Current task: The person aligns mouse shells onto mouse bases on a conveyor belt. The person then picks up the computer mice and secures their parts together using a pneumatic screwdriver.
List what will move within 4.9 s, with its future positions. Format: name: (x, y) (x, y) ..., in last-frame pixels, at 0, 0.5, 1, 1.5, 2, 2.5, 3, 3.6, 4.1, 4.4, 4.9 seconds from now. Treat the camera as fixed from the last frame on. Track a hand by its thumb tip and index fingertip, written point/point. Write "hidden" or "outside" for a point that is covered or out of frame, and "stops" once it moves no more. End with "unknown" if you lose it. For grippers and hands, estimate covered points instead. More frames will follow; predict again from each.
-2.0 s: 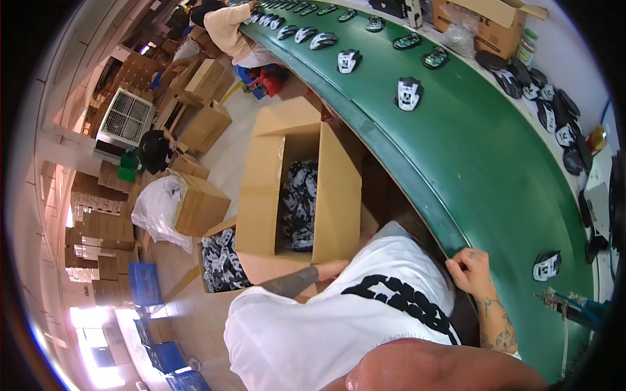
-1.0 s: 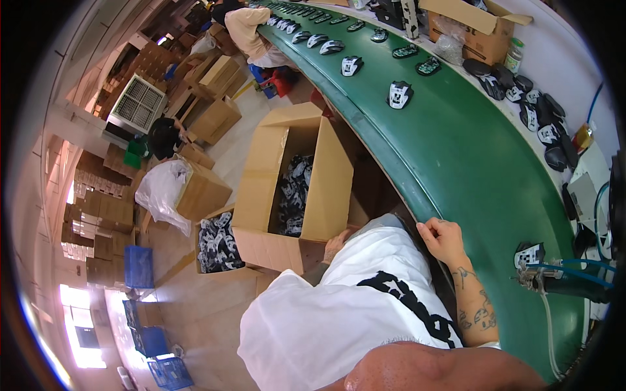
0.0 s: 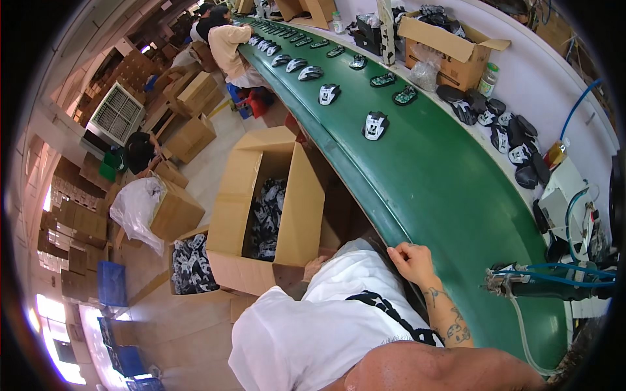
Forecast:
small black and gold lighter: hidden hidden hidden hidden hidden (292, 216) (261, 209) (248, 224) (239, 227) (233, 221) (223, 222)
left hand: (303, 272)/(304, 265) (314, 270)/(316, 275) (313, 276)/(316, 279) (316, 285)/(318, 287) (310, 282)/(308, 285) (297, 221)/(292, 220) (263, 206)/(262, 211) (250, 222)/(254, 226) (241, 223)/(246, 224) (233, 219)/(242, 221) (222, 218)/(232, 219)

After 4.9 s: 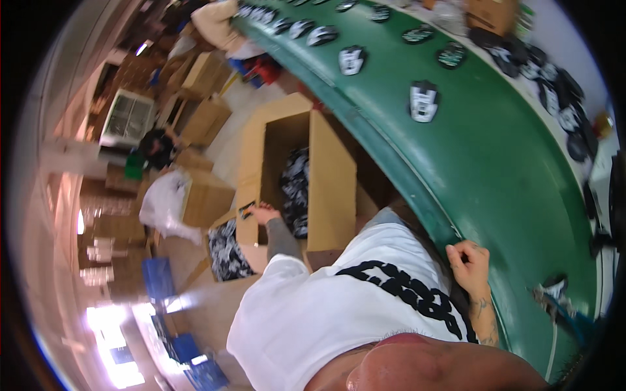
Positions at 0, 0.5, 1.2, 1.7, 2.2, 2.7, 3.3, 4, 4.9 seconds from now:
small black and gold lighter: (247, 209) (240, 209) hidden hidden hidden hidden hidden hidden (266, 167)
left hand: (247, 205)/(256, 205) (242, 206)/(248, 207) (223, 205)/(225, 206) (221, 205)/(223, 205) (218, 207)/(220, 206) (220, 206)/(223, 205) (221, 206)/(222, 204) (231, 199)/(237, 195) (260, 164)/(264, 164)
right hand: (446, 250)/(452, 257) (449, 244)/(454, 253) (450, 243)/(456, 250) (454, 241)/(459, 249) (457, 239)/(462, 250) (457, 239)/(463, 250) (456, 238)/(461, 250) (447, 238)/(451, 246) (453, 233)/(458, 243)

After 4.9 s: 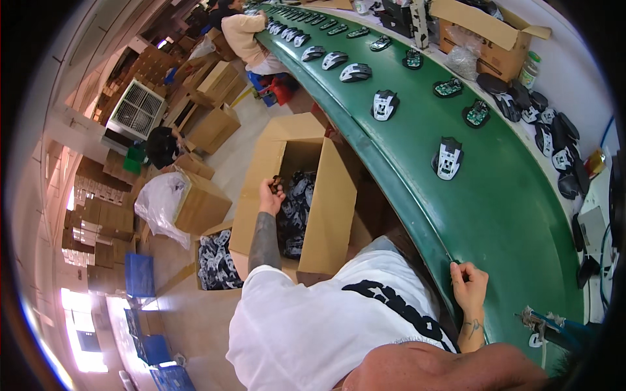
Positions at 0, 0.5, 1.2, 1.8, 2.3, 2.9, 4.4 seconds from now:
small black and gold lighter: (276, 183) (338, 209) (280, 183) (231, 228) (213, 264) (181, 264) (178, 222)
left hand: (270, 179)/(274, 180) (340, 220)/(347, 208) (286, 182)/(286, 182) (236, 223)/(236, 223) (214, 260)/(215, 265) (184, 259)/(188, 258) (178, 225)/(178, 224)
right hand: (454, 265)/(458, 275) (467, 259)/(467, 271) (465, 261)/(465, 272) (455, 264)/(458, 272) (461, 258)/(461, 270) unknown

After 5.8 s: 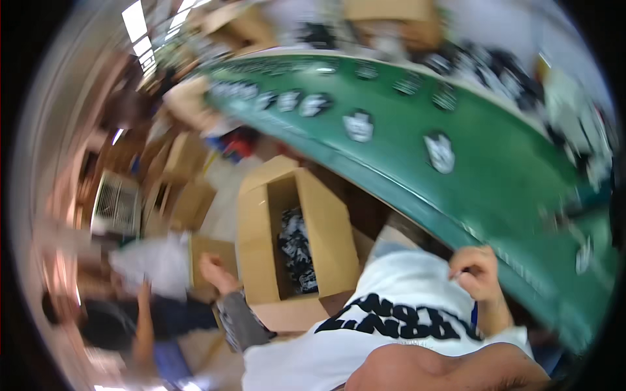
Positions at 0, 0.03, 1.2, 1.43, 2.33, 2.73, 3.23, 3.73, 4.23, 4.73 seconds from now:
black and silver mouse shell: (439, 152) (439, 152) (435, 82) (424, 81) (434, 117) stops
black and silver mouse shell: (359, 125) (359, 125) (359, 125) (359, 125) (352, 114) (404, 70) (400, 73) (382, 109) stops
left hand: (200, 268)/(206, 265) (229, 256)/(234, 254) (440, 95)/(431, 77) (436, 94)/(430, 78) (366, 126)/(352, 109) (406, 88)/(403, 67) (414, 88)/(410, 70) (403, 117)/(397, 102) (403, 120)/(391, 101) (396, 120)/(391, 105)
right hand: (448, 272)/(450, 272) (441, 290)/(441, 286) (462, 255)/(467, 253) (462, 252)/(467, 250) (464, 249)/(467, 249) (463, 251)/(467, 252) (468, 252)/(471, 253) (413, 222)/(304, 304) (360, 270)/(282, 328) (382, 220)/(323, 260)

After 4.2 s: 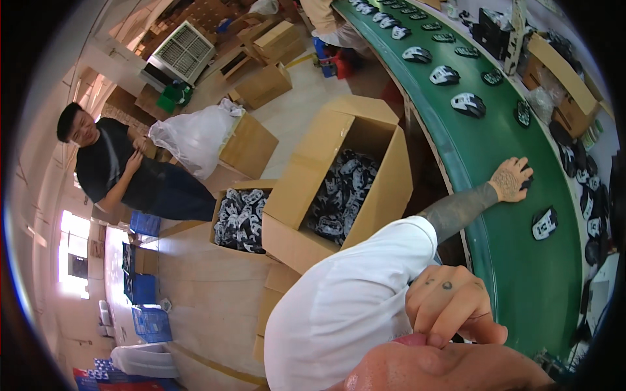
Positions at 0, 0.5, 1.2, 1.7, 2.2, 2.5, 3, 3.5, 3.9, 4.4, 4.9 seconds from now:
black and silver mouse shell: (545, 223) (545, 223) (545, 223) (563, 299) (554, 281) (555, 286) (567, 275) (553, 240) (540, 232) (524, 188) (493, 82)
black and silver mouse shell: (519, 178) (522, 177) (555, 228) stops
black and silver mouse shell: (468, 104) (468, 104) (512, 178) (530, 183) stops
black and silver mouse shell: (444, 75) (444, 75) (444, 75) (469, 99) (521, 103) (533, 113) (521, 129) (520, 128) (523, 139) stops
left hand: (524, 193)/(529, 172) (521, 190)/(528, 176) (538, 181)/(540, 169) (474, 110)/(472, 89) (523, 109)/(507, 88) (533, 125)/(518, 97) (514, 136)/(515, 111) (516, 137)/(516, 115) (533, 135)/(531, 122) (521, 189)/(518, 155) (497, 73)/(487, 69)
right hand: (511, 340)/(424, 341) (513, 300)/(455, 285) (487, 316)/(491, 316) (556, 280)/(569, 285) (548, 279)/(562, 286) (546, 285)/(561, 292) (555, 273)/(572, 274) (542, 246)/(562, 240) (530, 236)/(550, 228) (504, 236)/(544, 223) (520, 242)/(546, 234)

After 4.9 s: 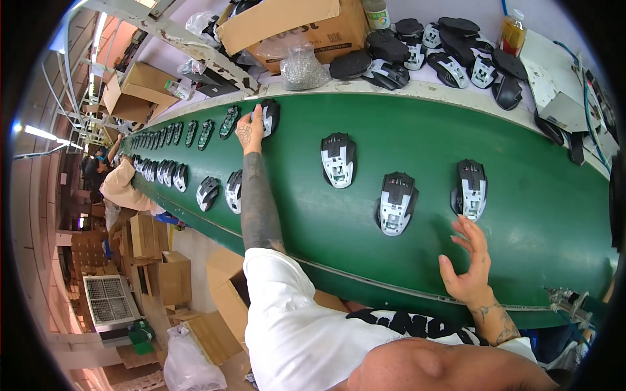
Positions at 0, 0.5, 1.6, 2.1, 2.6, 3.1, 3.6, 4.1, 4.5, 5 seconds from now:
black and silver mouse shell: (267, 117) (269, 112) (287, 160) stops
black and silver mouse shell: (469, 189) (469, 189) (469, 189) (469, 189) (469, 189) (469, 189) (469, 189) (469, 189) (451, 186) (458, 191)
black and silver mouse shell: (235, 191) (235, 191) (237, 185) (218, 123) (229, 121) (237, 141) (242, 167) stops
pneumatic screwdriver with blue hoses: (582, 308) (582, 308) (582, 308) (582, 308) (582, 308) (582, 308) (582, 308) (582, 308) (582, 308) (596, 203)
left hand: (259, 106)/(252, 110) (282, 114)/(256, 104) (251, 172)/(232, 164) (227, 127)/(213, 115) (240, 125)/(228, 110) (246, 144)/(231, 130) (244, 135)/(234, 135) (299, 128)/(286, 117) (471, 194)/(471, 165) (455, 183)/(454, 160)
right hand: (445, 257)/(465, 223) (445, 255)/(458, 229) (423, 320)/(409, 310) (390, 305)/(405, 303) (387, 302)/(401, 300) (386, 294)/(397, 295) (387, 289)/(397, 291) (383, 312)/(385, 308) unknown

